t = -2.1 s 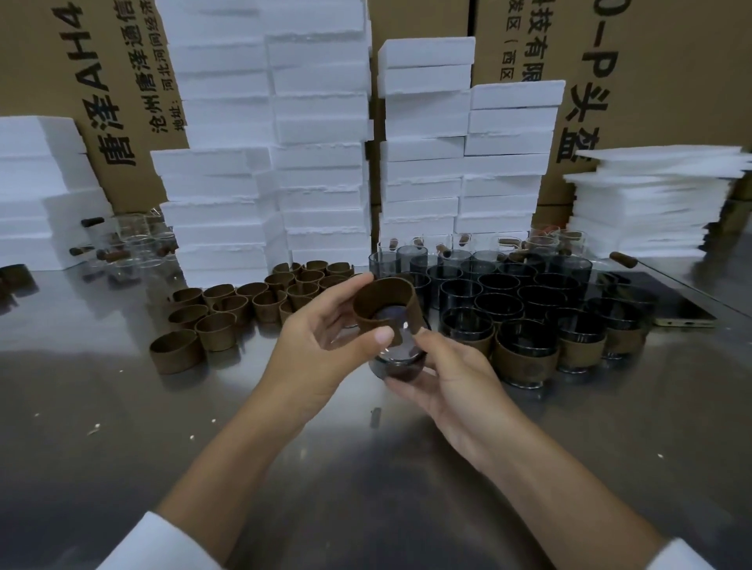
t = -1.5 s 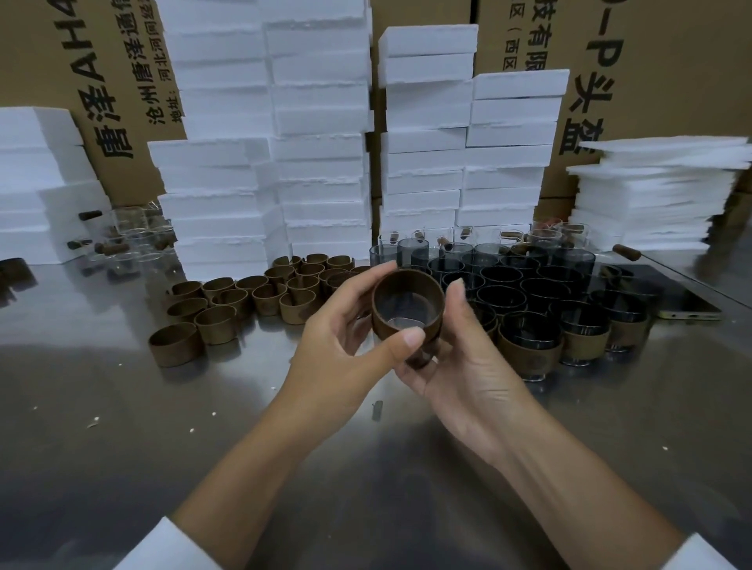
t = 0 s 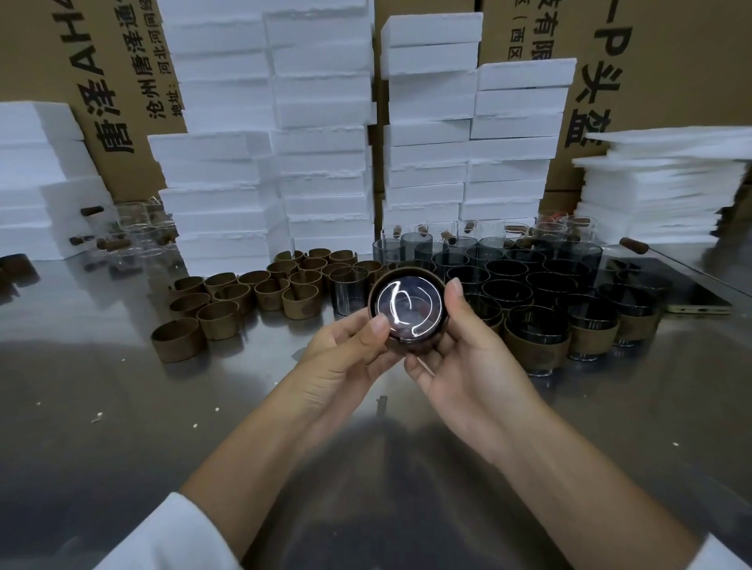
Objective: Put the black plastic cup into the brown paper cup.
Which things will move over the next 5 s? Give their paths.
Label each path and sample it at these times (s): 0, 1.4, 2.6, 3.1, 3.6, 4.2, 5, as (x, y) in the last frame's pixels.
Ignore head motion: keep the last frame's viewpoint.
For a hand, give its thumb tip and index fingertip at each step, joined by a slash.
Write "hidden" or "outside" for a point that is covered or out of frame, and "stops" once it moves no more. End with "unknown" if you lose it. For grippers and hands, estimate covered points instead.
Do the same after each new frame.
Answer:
black translucent cup: (409, 309) (411, 329) (467, 335) (465, 319) stops
brown paper cup sleeve: (408, 307) (411, 330) (467, 344) (452, 330) (472, 335) stops
black translucent cup: (349, 290) (349, 290) (349, 290) (349, 290) (349, 288) (353, 319) (388, 336)
left hand: (398, 321)/(409, 308) (393, 330)/(397, 299) (397, 344)/(399, 324) (379, 339)/(388, 325) (337, 318)/(340, 303) (319, 325)/(323, 309) (363, 326)/(382, 294)
right hand: (451, 283)/(400, 291) (422, 298)/(424, 280) (449, 327)/(465, 291) (455, 326)/(453, 295) (351, 309)/(362, 257) (330, 332)/(361, 302) (364, 345)/(393, 305)

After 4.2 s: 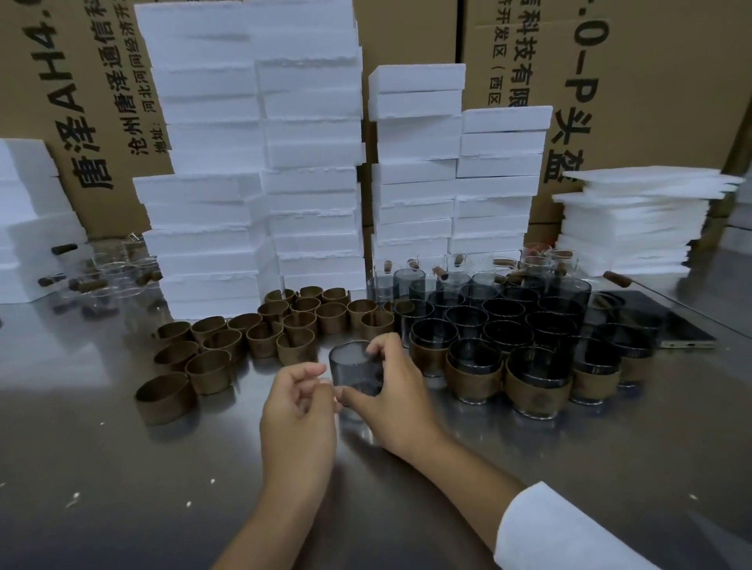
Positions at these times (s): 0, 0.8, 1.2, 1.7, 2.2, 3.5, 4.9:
black translucent cup: (357, 373) (402, 402) (408, 388) (403, 407) (424, 411) (409, 395) (371, 386)
left hand: (323, 381)/(327, 366) (377, 390)/(396, 356) (378, 394)/(392, 352) (390, 392)/(401, 348) (421, 406)/(444, 369) (394, 378)/(411, 341) (390, 397)/(370, 350)
right hand: (333, 387)/(365, 353) (373, 404)/(401, 359) (372, 394)/(412, 348) (354, 439)/(398, 381) (374, 414)/(407, 373) (357, 430)/(379, 356) (382, 419)/(385, 361)

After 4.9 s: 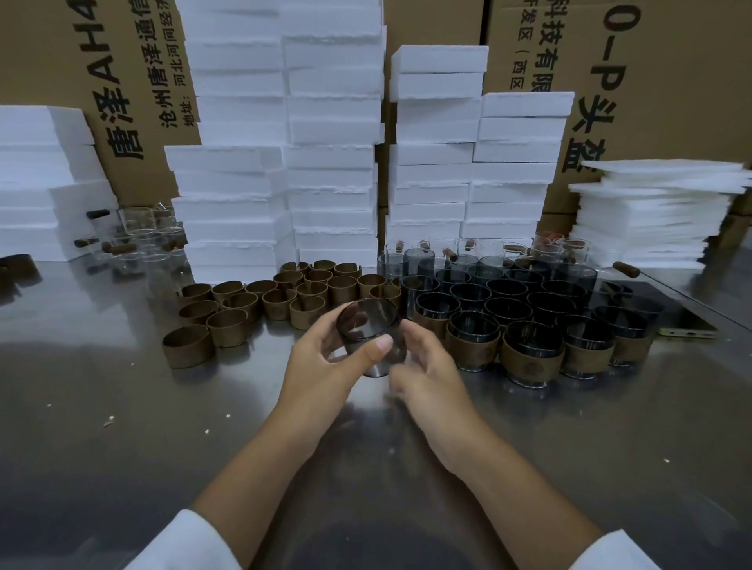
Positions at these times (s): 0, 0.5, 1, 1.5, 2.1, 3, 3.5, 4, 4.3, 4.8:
black translucent cup: (371, 336) (390, 343) (388, 340) (392, 342) (393, 342) (392, 348) (377, 341) (379, 340) (377, 333) (388, 335)
left hand: (387, 344)/(373, 306) (415, 362)/(401, 312) (404, 361)/(391, 313) (410, 375)/(394, 312) (412, 370)/(396, 311) (405, 342)/(394, 316) (364, 307)/(404, 317) (368, 310)/(394, 313) (347, 299)/(390, 307) (366, 321)/(386, 322)
right hand: (381, 371)/(387, 322) (418, 336)/(394, 336) (418, 326)/(372, 343) (414, 338)/(403, 340) (422, 330)/(376, 326) (416, 325)/(393, 324) (391, 322)/(359, 323) (383, 328)/(363, 321) (397, 320)/(376, 311) (389, 320)/(383, 307)

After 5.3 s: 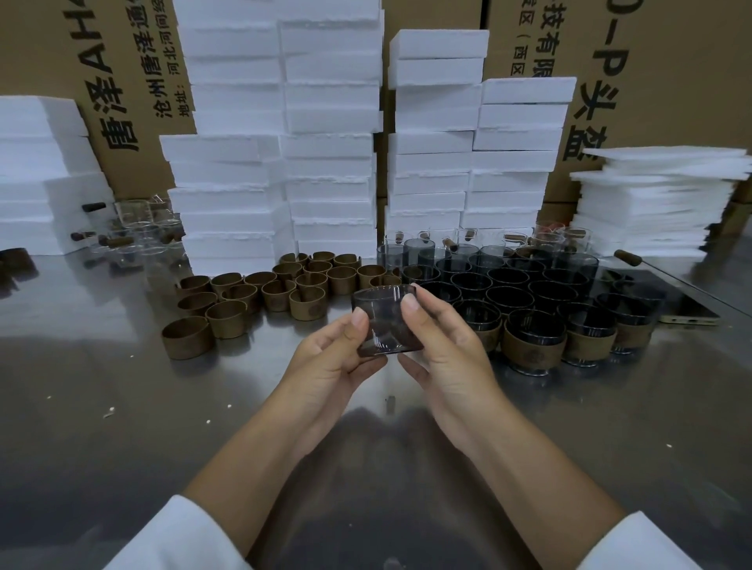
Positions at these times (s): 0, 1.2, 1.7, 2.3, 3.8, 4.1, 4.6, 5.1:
brown paper cup sleeve: (188, 337) (188, 337) (188, 337) (188, 337) (188, 334) (204, 341) (341, 288) (374, 296)
left hand: (369, 305)/(394, 305) (370, 311)/(398, 303) (386, 315)/(394, 308) (361, 294)/(396, 297) (211, 341)/(184, 323) (222, 344)/(194, 343) (345, 298)/(335, 308) (395, 319)/(350, 266)
right hand: (403, 307)/(398, 286) (412, 299)/(395, 286) (396, 311)/(399, 295) (408, 300)/(394, 287) (388, 317)/(374, 326) (385, 319)/(369, 328) (390, 316)/(379, 327) (395, 311)/(376, 321)

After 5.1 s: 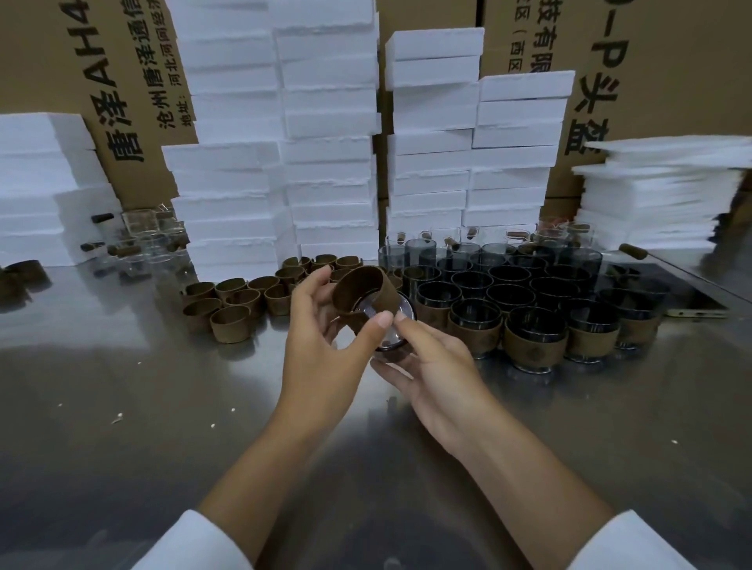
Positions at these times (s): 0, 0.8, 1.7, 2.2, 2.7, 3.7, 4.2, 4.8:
black translucent cup: (390, 327) (391, 332) (388, 324) (392, 324) (388, 325) (377, 321) (380, 315) (380, 312)
brown paper cup sleeve: (365, 299) (380, 309) (382, 309) (387, 311) (384, 315) (374, 327) (378, 323) (378, 311)
left hand: (390, 321)/(346, 269) (405, 329)/(380, 268) (375, 321)/(381, 291) (370, 309)/(386, 299) (367, 308)/(383, 304) (354, 333)/(370, 307) (366, 334)/(366, 298) (357, 320)/(367, 299)
right hand: (393, 313)/(375, 323) (395, 303)/(378, 287) (392, 306)/(378, 284) (402, 307)/(387, 302) (405, 303)/(385, 301) (409, 300)/(383, 306) (406, 302)/(379, 307) (386, 320)/(400, 285)

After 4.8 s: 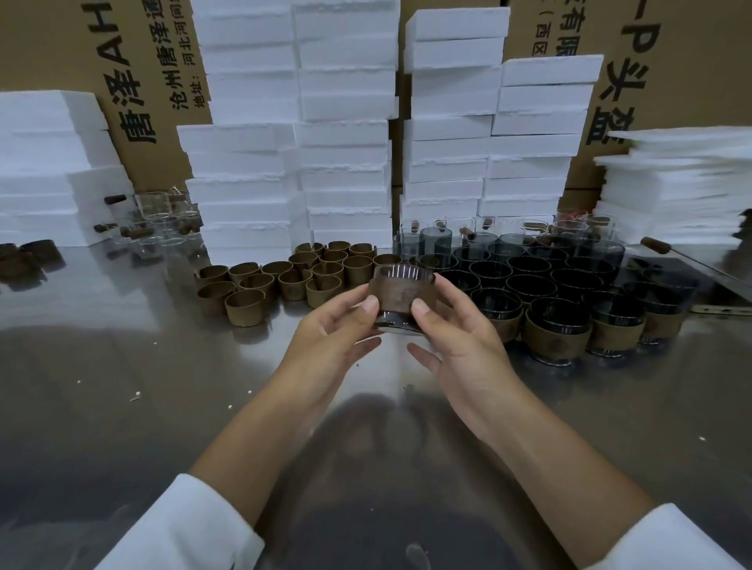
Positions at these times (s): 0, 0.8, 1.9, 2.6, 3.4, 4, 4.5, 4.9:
black translucent cup: (402, 299) (503, 352) (499, 316) stops
brown paper cup sleeve: (402, 296) (497, 371) (483, 329) (500, 331) stops
black translucent cup: (490, 275) (490, 275) (490, 275) (489, 274) (425, 289) (416, 310) (432, 307) (429, 305)
left hand: (380, 305)/(388, 285) (395, 338)/(402, 313) (388, 333)/(401, 316) (385, 326)/(399, 309) (406, 315)/(408, 296) (404, 322)/(417, 316) (364, 291)/(395, 291) (412, 310)/(423, 266)
right hand: (409, 306)/(421, 272) (460, 341)/(510, 292) (475, 313)/(498, 273) (487, 276)/(487, 283) (428, 280)/(414, 287) (393, 326)/(401, 294) (402, 321)/(416, 301) (396, 322)/(418, 294)

